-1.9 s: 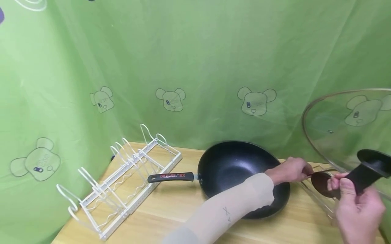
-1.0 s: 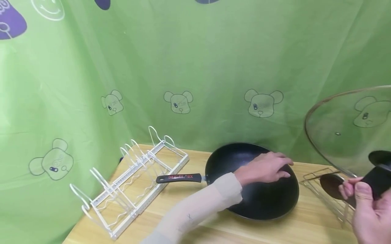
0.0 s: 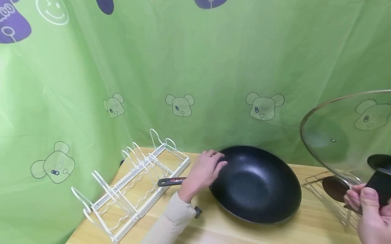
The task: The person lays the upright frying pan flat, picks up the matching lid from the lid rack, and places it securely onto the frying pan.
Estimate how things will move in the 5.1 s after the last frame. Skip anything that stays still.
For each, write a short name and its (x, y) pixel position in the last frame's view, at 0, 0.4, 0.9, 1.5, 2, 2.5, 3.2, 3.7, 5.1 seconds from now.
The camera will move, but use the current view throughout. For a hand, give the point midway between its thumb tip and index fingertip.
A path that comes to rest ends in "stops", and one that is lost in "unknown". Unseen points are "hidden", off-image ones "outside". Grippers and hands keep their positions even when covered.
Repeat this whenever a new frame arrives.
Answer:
glass pan lid with black handle: (378, 157) (376, 159) (384, 161) (384, 161) (383, 161) (379, 160) (367, 161) (358, 161) (336, 164)
left hand: (234, 158) (219, 160) (211, 168) (208, 177) (206, 184) stops
right hand: (369, 186) (370, 188) (377, 193) (380, 194) (379, 194) (376, 193) (367, 193) (368, 196) (363, 195)

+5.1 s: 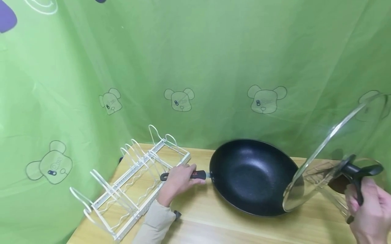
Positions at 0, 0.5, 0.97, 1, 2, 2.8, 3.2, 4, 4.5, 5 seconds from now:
glass pan lid with black handle: (340, 159) (323, 153) (299, 149) (297, 149) (279, 153) (271, 158) (266, 164) (259, 171) stops
right hand: (367, 189) (355, 175) (332, 152) (330, 151) (303, 138) (286, 144) (280, 150) (277, 157) (275, 158) (273, 158)

